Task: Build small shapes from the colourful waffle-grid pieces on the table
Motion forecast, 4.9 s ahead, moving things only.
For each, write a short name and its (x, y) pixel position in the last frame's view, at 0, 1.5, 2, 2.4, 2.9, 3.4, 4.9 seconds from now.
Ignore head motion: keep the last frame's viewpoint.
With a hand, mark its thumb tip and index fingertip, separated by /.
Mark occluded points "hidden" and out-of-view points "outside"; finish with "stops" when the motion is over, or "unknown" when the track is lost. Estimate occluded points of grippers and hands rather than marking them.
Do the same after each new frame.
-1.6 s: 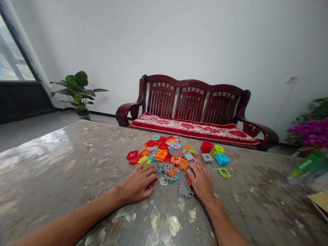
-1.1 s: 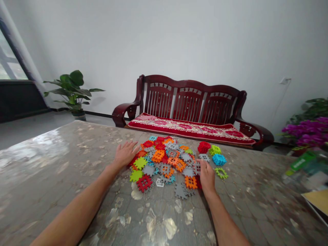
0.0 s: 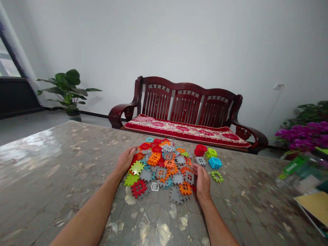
grey lattice waffle piece: (169, 149) (168, 148) (167, 148) (197, 157) (200, 159) stops
right hand: (199, 167)/(193, 165) (172, 152)/(171, 148) (169, 150)/(170, 145) (196, 161)/(198, 153) (205, 164)/(202, 154) (200, 161)/(202, 156) (199, 160)/(201, 155)

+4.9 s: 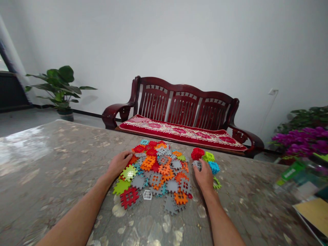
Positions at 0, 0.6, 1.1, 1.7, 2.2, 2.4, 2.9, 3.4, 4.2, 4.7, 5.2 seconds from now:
solid grey square piece: (176, 164) (176, 164) (176, 164) (176, 164) (176, 162) (182, 160) (181, 166) (179, 167) (198, 163) stops
right hand: (196, 165)/(198, 159) (199, 169)/(202, 160) (198, 166)/(201, 159) (184, 167)/(183, 160) (181, 168)/(177, 163) (186, 163)/(183, 159) (187, 163)/(185, 158) (178, 170)/(181, 159) (197, 165)/(202, 158) (192, 166)/(190, 159) (179, 160)/(177, 154)

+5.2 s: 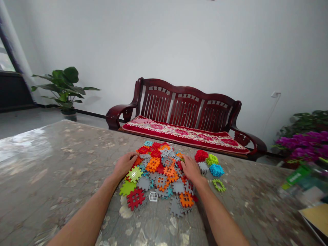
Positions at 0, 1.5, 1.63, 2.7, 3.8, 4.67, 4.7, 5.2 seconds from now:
grey grid waffle piece: hidden (183, 174) (184, 173) (186, 167) (202, 166) stops
right hand: (183, 162)/(181, 156) (189, 167)/(187, 162) (189, 169)/(188, 164) (189, 172)/(190, 164) (204, 168)/(208, 164) (189, 171)/(185, 173) (189, 171)/(185, 173) (180, 162)/(177, 158)

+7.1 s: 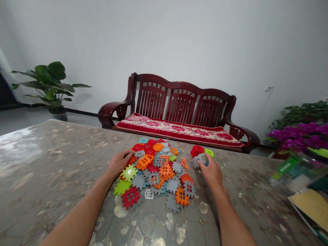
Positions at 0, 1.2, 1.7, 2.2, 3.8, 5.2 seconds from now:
small solid grey piece: (177, 167) (177, 166) (179, 163) (197, 156) (199, 159) (199, 159)
grey four-pane window piece: hidden hidden hidden hidden (165, 151) (177, 166)
right hand: (200, 161)/(204, 154) (178, 172)/(178, 160) (183, 170)/(180, 155) (195, 160)/(201, 150) (169, 152)/(166, 150) (185, 161)/(183, 165)

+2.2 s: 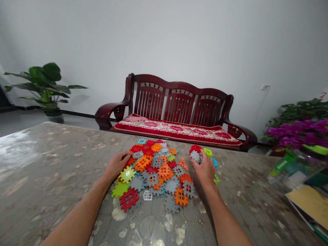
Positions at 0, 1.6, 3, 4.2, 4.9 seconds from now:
grey four-pane window piece: hidden (163, 151) (175, 166) (181, 169) (184, 167)
right hand: (194, 160)/(200, 150) (168, 152)/(165, 150) (184, 161)/(181, 165) (186, 165)/(184, 162) (183, 172)/(181, 159)

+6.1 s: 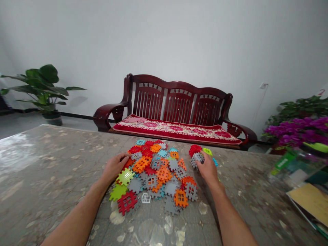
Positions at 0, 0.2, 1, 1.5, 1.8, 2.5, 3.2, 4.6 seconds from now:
red waffle piece: hidden hidden hidden hidden hidden (131, 163) (123, 160) (123, 160)
left hand: (128, 157)/(131, 157) (128, 157)/(131, 157) (130, 157)/(132, 157) (133, 160)/(135, 158) (133, 161)/(135, 158) (132, 160)/(134, 157) (124, 150)/(128, 151) (117, 161)/(120, 144)
right hand: (198, 160)/(199, 151) (195, 159)/(195, 151) (181, 173)/(175, 167) (177, 166)/(176, 165) (179, 163)/(178, 161) (179, 167)/(179, 165) stops

